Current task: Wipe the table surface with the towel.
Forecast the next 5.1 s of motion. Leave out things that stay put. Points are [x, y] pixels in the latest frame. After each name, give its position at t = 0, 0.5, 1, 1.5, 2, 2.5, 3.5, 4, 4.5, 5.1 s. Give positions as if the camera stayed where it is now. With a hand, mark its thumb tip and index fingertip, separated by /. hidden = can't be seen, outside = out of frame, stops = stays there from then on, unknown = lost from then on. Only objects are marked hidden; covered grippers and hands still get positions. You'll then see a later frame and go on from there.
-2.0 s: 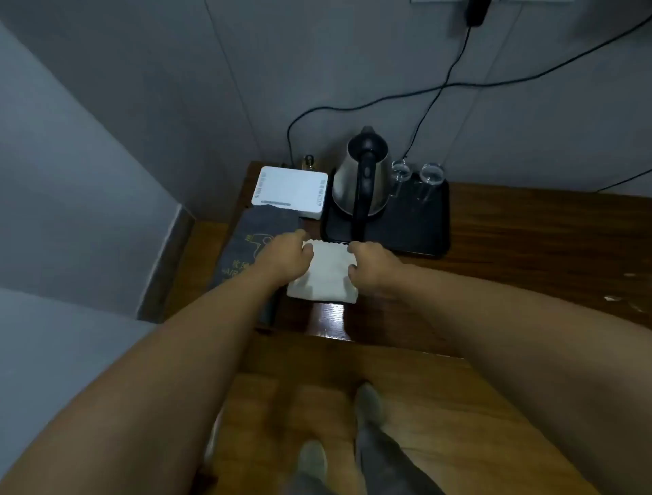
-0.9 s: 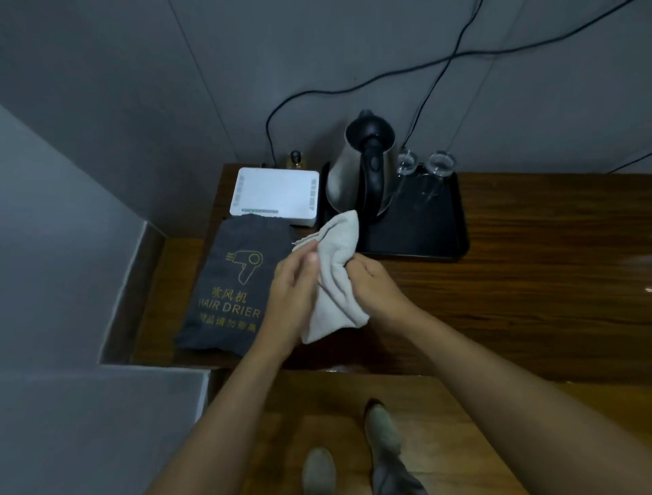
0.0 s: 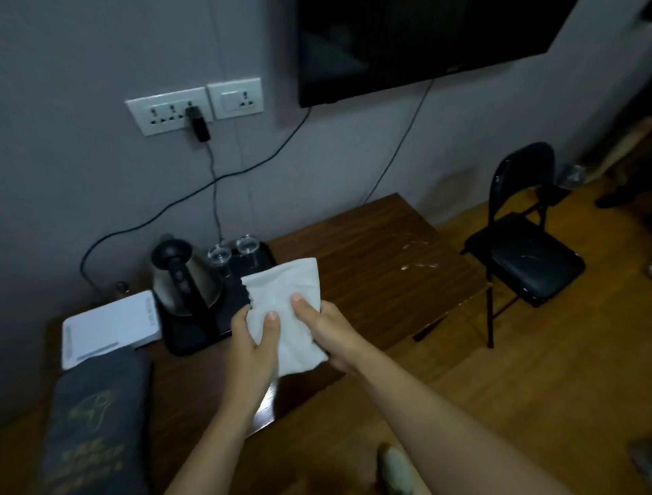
white towel: [285, 316] [442, 260] [458, 254] [417, 227] [437, 279] [403, 222] [389, 224] [432, 304] [398, 218] [455, 285]
left hand: [273, 313]/[258, 301] [430, 249]/[419, 249] [417, 269]/[393, 262] [389, 292]/[369, 253] [389, 293]/[369, 253] [386, 294]/[368, 254] [393, 301]/[362, 263] stops
right hand: [293, 297]/[281, 303] [440, 249]/[421, 258] [464, 251]/[455, 247] [425, 242]/[409, 223] [440, 295]/[427, 277] [397, 229]/[392, 218] [382, 233]/[377, 222] [437, 314]/[423, 304] [395, 226]/[386, 216] [462, 303]/[448, 288]

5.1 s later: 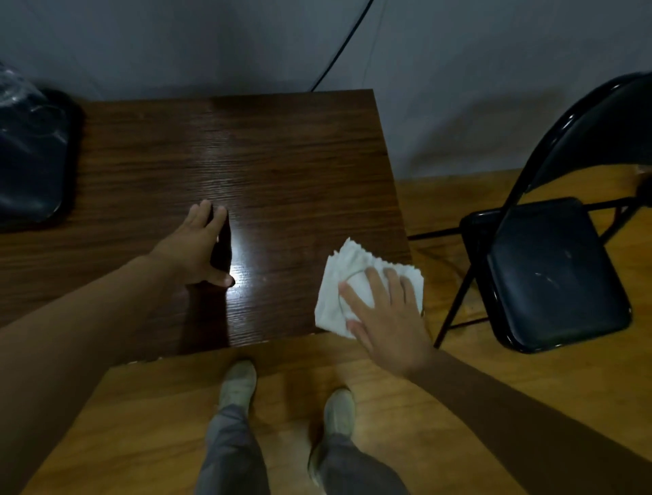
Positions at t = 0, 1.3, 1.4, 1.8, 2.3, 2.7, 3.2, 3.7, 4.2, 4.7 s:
white towel: [365, 292] [312, 275] [314, 291] [328, 236] [345, 242] [346, 124] [357, 312] [287, 167] [270, 170] [347, 279]
left hand: [233, 286]/[219, 204] [233, 281]/[217, 200] [233, 282]/[216, 200] [232, 281]/[215, 201] [235, 281]/[211, 198] [234, 281]/[216, 200] [231, 285]/[216, 204] [231, 277]/[199, 204] [234, 275]/[202, 202] [233, 285]/[207, 210]
right hand: [355, 327]/[351, 291] [312, 318]/[315, 297] [303, 324]/[306, 308] [360, 210]/[341, 216] [304, 278]/[322, 230] [314, 139]/[321, 114] [342, 359]/[331, 313] [258, 194]/[273, 143] [250, 200]/[244, 163] [331, 314]/[326, 269]

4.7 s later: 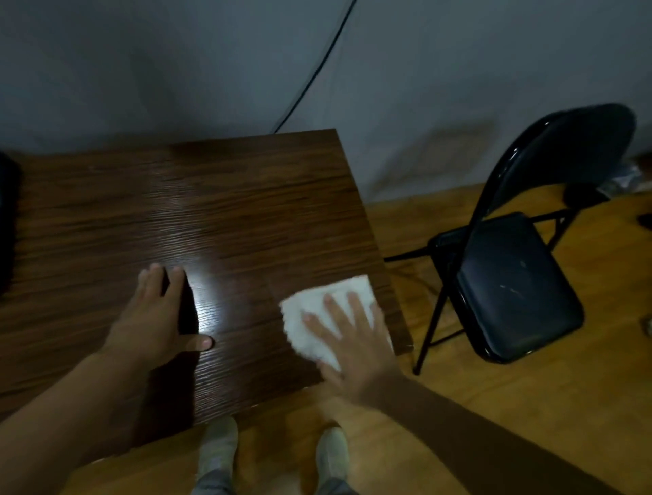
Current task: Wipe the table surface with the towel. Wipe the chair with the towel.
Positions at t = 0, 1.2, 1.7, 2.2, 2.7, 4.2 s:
white towel: [334, 322] [356, 343] [413, 402] outside outside [516, 239]
left hand: [213, 347]/[175, 267] [281, 347]/[291, 297] [298, 362]/[290, 310] [419, 401]/[419, 393] [579, 369]/[569, 364] [483, 313]/[478, 270]
right hand: [322, 362]/[311, 315] [337, 386]/[328, 342] [412, 419]/[392, 383] outside outside [500, 252]/[500, 228]

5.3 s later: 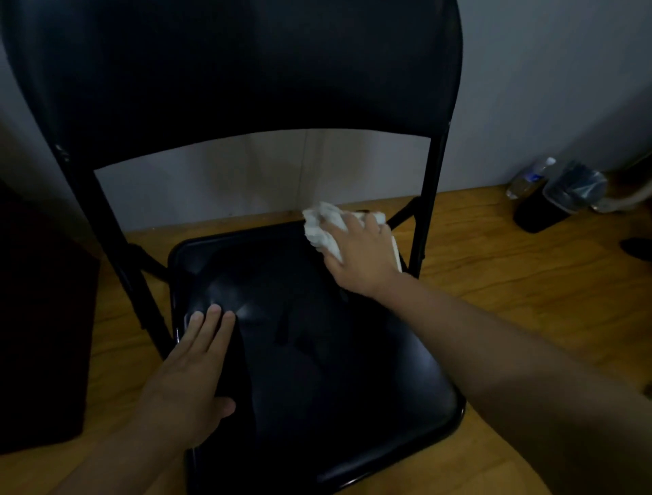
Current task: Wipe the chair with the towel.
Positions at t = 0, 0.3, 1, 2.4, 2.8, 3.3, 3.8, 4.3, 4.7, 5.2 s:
white towel: [350, 238] [388, 347] [381, 371] [261, 279] [293, 446] [299, 229] [362, 391] [346, 248] [357, 324] [356, 334]
left hand: [240, 391]/[223, 302] [239, 393]/[222, 304] [241, 391]/[220, 304] [234, 402]/[196, 314] [222, 409]/[197, 314] stops
right hand: [326, 257]/[327, 233] [359, 372]/[356, 332] [353, 411]/[348, 359] [238, 313]/[234, 272] outside/[253, 438] [266, 245]/[276, 215] [332, 435]/[329, 372] [306, 271]/[321, 227] [327, 353]/[320, 311] [384, 295]/[378, 292]

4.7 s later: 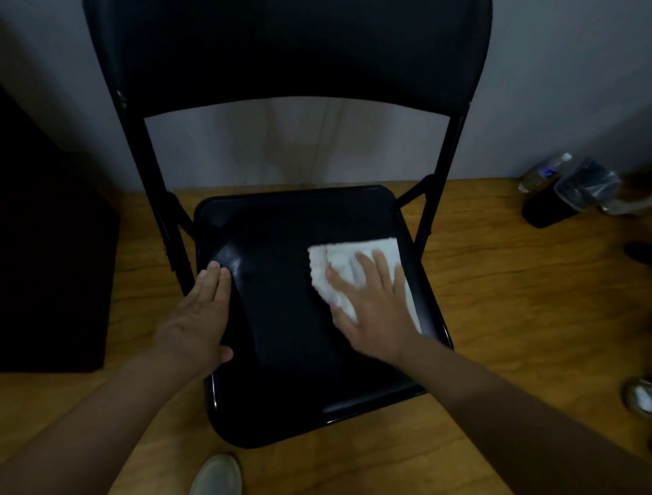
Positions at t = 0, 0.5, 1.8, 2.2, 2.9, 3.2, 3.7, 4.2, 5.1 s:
white towel: [363, 286] [364, 288] [332, 356] [281, 258] [286, 295] [256, 226] [176, 49] outside outside
left hand: [234, 347]/[219, 262] [235, 348]/[220, 261] [232, 349]/[218, 262] [233, 346]/[209, 259] [231, 334]/[232, 303] [95, 131]/[35, 62] [155, 160]/[156, 136] [157, 154]/[152, 127] outside
right hand: [334, 308]/[330, 272] [392, 256]/[386, 253] [302, 396]/[287, 344] [248, 278]/[237, 241] [255, 327]/[241, 290] unknown

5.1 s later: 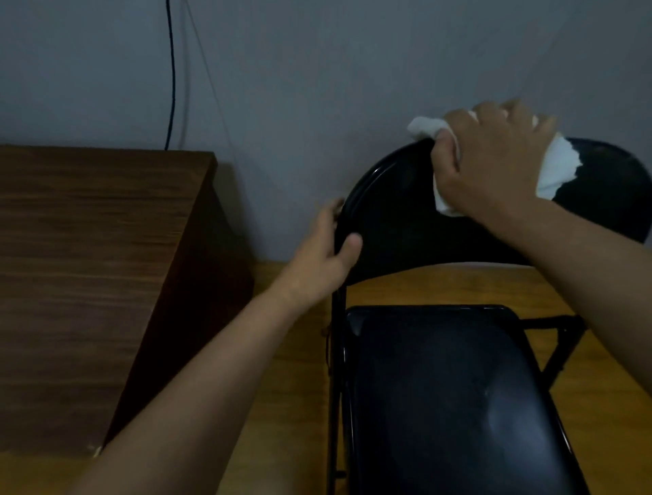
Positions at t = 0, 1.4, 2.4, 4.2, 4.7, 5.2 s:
white towel: [497, 161] [549, 166] [566, 190] [542, 163] [591, 204] [638, 243]
left hand: [364, 232]/[348, 199] [385, 189]/[380, 178] [454, 125]/[447, 152] unknown
right hand: [452, 127]/[464, 127] [505, 131]/[503, 142] [526, 188]/[561, 146] [507, 140]/[507, 134] unknown

